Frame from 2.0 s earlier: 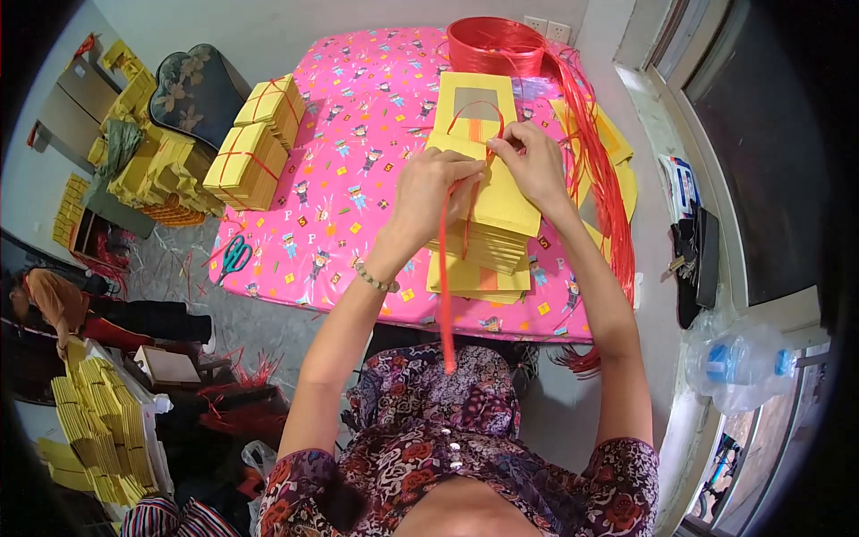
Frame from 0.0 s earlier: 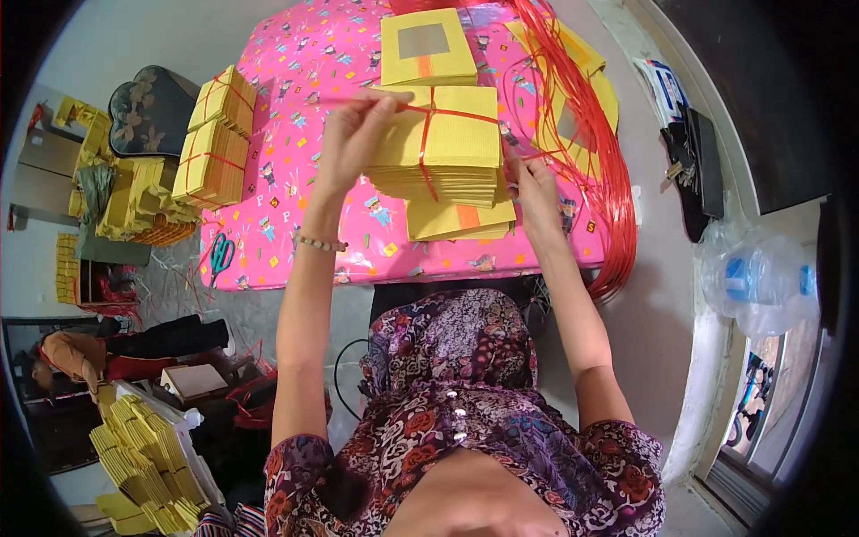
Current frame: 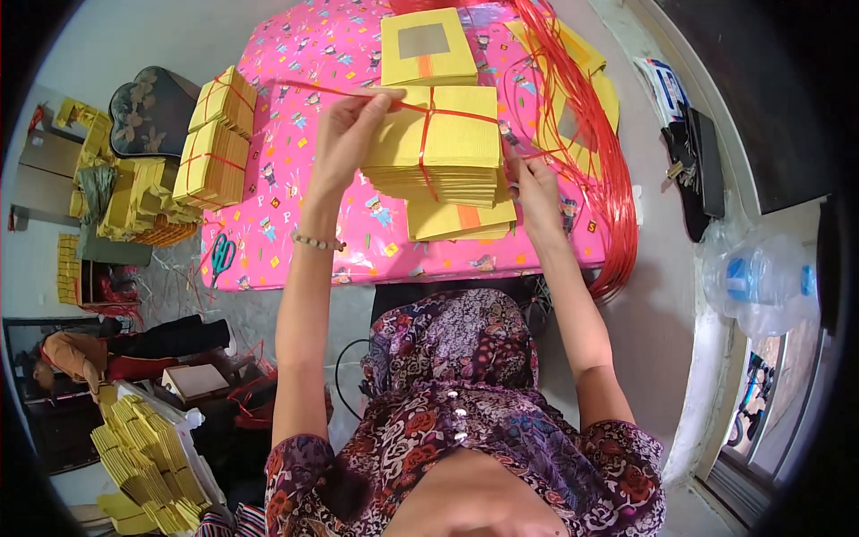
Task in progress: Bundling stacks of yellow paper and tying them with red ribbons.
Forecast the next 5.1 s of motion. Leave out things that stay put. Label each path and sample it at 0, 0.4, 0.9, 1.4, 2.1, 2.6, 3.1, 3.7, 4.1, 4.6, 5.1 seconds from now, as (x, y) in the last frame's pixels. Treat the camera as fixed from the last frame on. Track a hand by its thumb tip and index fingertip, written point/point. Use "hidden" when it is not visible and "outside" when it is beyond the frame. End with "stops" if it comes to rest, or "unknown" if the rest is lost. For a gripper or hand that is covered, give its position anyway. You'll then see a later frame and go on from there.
bundle of folded yellow paper: (434, 141) (429, 142) (425, 141) (425, 159) (435, 160) (445, 164) (444, 165) (442, 166) (438, 128) (461, 146) (461, 146)
red ribbon strand: (431, 113) (429, 118) (421, 122) (424, 167) (437, 163) (450, 167) (447, 167) (442, 166) (429, 119) (446, 103) (386, 122)
left hand: (386, 100)/(402, 101) (356, 119)/(366, 121) (356, 127)/(368, 127) (343, 162)/(358, 147) (367, 131)/(381, 125) (373, 125)/(387, 124) (370, 125)/(381, 122) (367, 127)/(382, 125) (330, 89)/(354, 82) (368, 130)/(391, 122) (375, 136)/(390, 126)
right hand: (512, 153)/(507, 165) (503, 154)/(501, 166) (498, 151)/(497, 156) (505, 145)/(502, 144) (507, 120)/(496, 124) (513, 120)/(495, 122) (506, 110)/(495, 118) (504, 108)/(491, 114) (520, 54)/(493, 60) (528, 77)/(513, 78) (407, 120)/(395, 112)

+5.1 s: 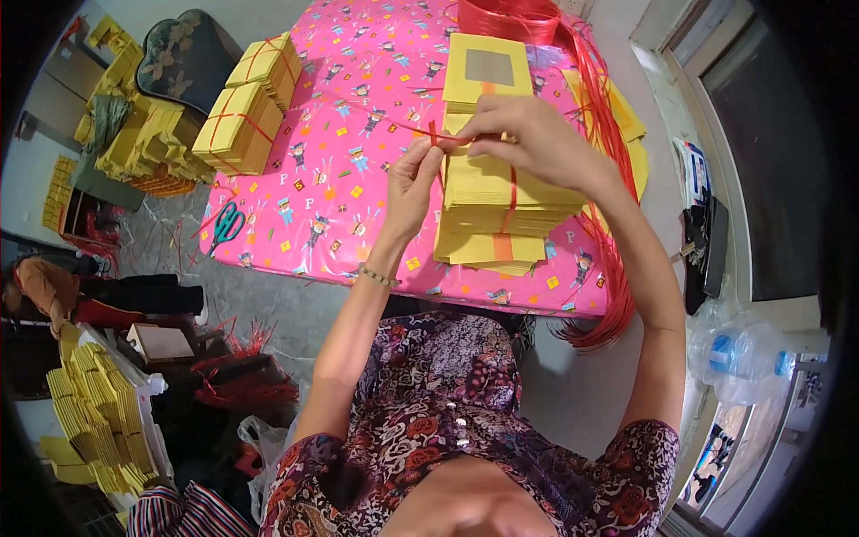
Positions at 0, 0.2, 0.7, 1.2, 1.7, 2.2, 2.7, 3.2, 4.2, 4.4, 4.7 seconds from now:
red ribbon strand: (454, 140) (445, 152) (448, 143) (449, 153) (456, 152) (456, 149) (472, 160) (473, 159) (455, 157) (452, 150) (456, 157)
left hand: (434, 149)/(451, 143) (438, 153)/(445, 140) (441, 144)/(452, 141) (440, 154)/(451, 145) (444, 159)/(446, 146) (444, 164)/(438, 154) (441, 177)/(444, 177) (431, 156)/(438, 157) (456, 149)/(457, 148) (455, 150)/(459, 147) (449, 152)/(455, 150)
right hand: (479, 145)/(470, 135) (463, 162)/(464, 150) (459, 149)/(469, 140) (463, 163)/(463, 160) (460, 142)/(458, 142) (468, 137)/(476, 128) (501, 144)/(508, 137) (504, 144)/(510, 139) (453, 139)/(450, 122) (452, 149)/(457, 130) (468, 169)/(477, 156)

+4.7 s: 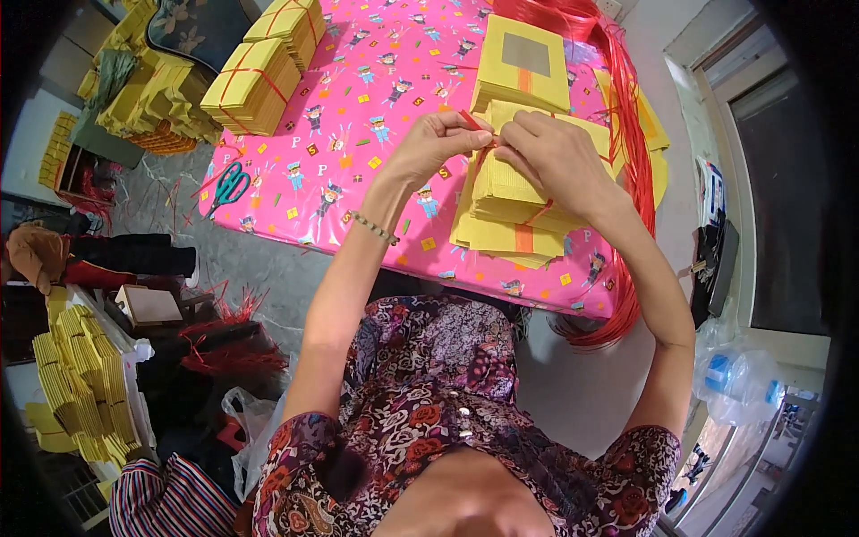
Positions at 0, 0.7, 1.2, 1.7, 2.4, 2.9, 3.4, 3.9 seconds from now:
red ribbon strand: (493, 140) (499, 140) (498, 138) (498, 142) (542, 145) (524, 180) stops
left hand: (486, 134)/(491, 133) (488, 142)/(494, 134) (488, 144)/(493, 136) (481, 158)/(475, 153) (476, 136)/(480, 128) (482, 222)/(448, 154) (497, 202)/(452, 154) (479, 156)/(443, 136)
right hand: (505, 155)/(516, 143) (511, 125)/(507, 120) (512, 135)/(516, 125) (519, 136)/(528, 125) (606, 168)/(588, 159) (567, 226)/(591, 176) (576, 207)/(585, 182) (589, 176)/(589, 156)

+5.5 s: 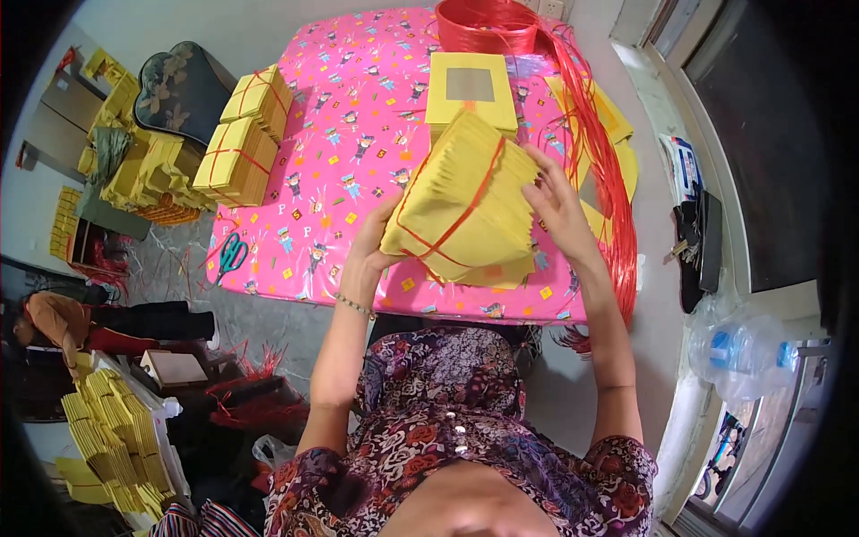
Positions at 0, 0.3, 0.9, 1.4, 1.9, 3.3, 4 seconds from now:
bundle of folded yellow paper: (463, 199) (402, 201) (358, 225) (344, 226) (346, 225) (342, 229) (338, 229)
red ribbon strand: (470, 211) (403, 199) (357, 212) (335, 206) (364, 194) (371, 196) (364, 192)
left hand: (397, 192)/(424, 190) (345, 208)/(369, 201) (305, 230)/(319, 222) (272, 196)/(270, 188) (395, 240)/(336, 166) (395, 231)/(348, 167) (387, 229)/(344, 166)
right hand: (526, 188)/(532, 154) (461, 178)/(456, 158) (410, 193)/(404, 189) (381, 186)/(384, 179) (362, 174)/(364, 159) (383, 196)/(381, 188) (385, 213)/(386, 203)

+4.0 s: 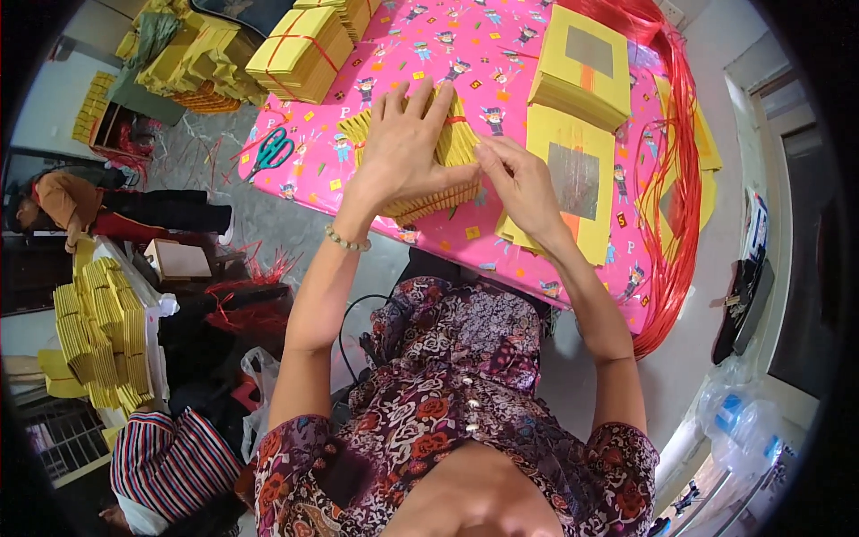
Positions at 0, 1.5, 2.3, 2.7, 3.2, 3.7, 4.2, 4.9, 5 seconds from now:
bundle of folded yellow paper: (413, 152) (419, 154) (426, 145) (427, 139) (418, 131) (423, 133) (419, 128) (416, 109) (410, 118)
red ribbon strand: (456, 121) (415, 133) (430, 166) (426, 125) (417, 122) (422, 126) (418, 117) (409, 97) (407, 109)
left hand: (473, 169)/(444, 85) (360, 136)/(362, 123) (343, 142)/(384, 133) (382, 136)/(384, 129) (466, 192)/(470, 148) (403, 184)/(365, 145) (402, 178)/(378, 146) (459, 184)/(420, 132) (447, 193)/(368, 159)
right hand: (480, 151)/(478, 141) (472, 183)/(480, 132) (482, 130)/(489, 141) (479, 119)/(482, 142) (476, 187)/(487, 140) (473, 194)/(490, 148) (473, 182)/(487, 141) (443, 178)/(424, 172) (443, 196)/(425, 193)

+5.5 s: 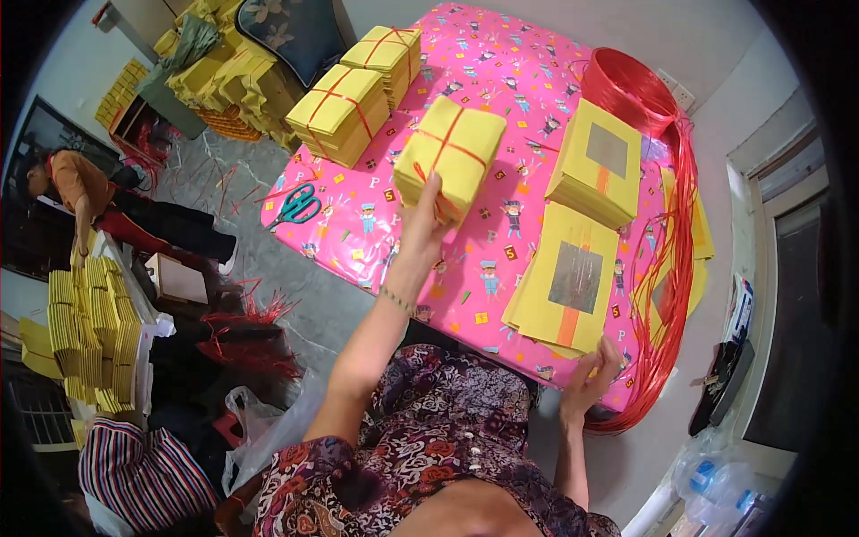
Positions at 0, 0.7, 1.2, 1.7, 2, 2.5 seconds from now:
bundle of folded yellow paper: (450, 156) (435, 68) stops
red ribbon strand: (446, 142) (428, 51) stops
left hand: (436, 177)/(430, 179) (416, 66)/(432, 79) (528, 283)/(505, 235) (534, 326)/(525, 262) (530, 327)/(523, 264) (528, 308)/(525, 265)

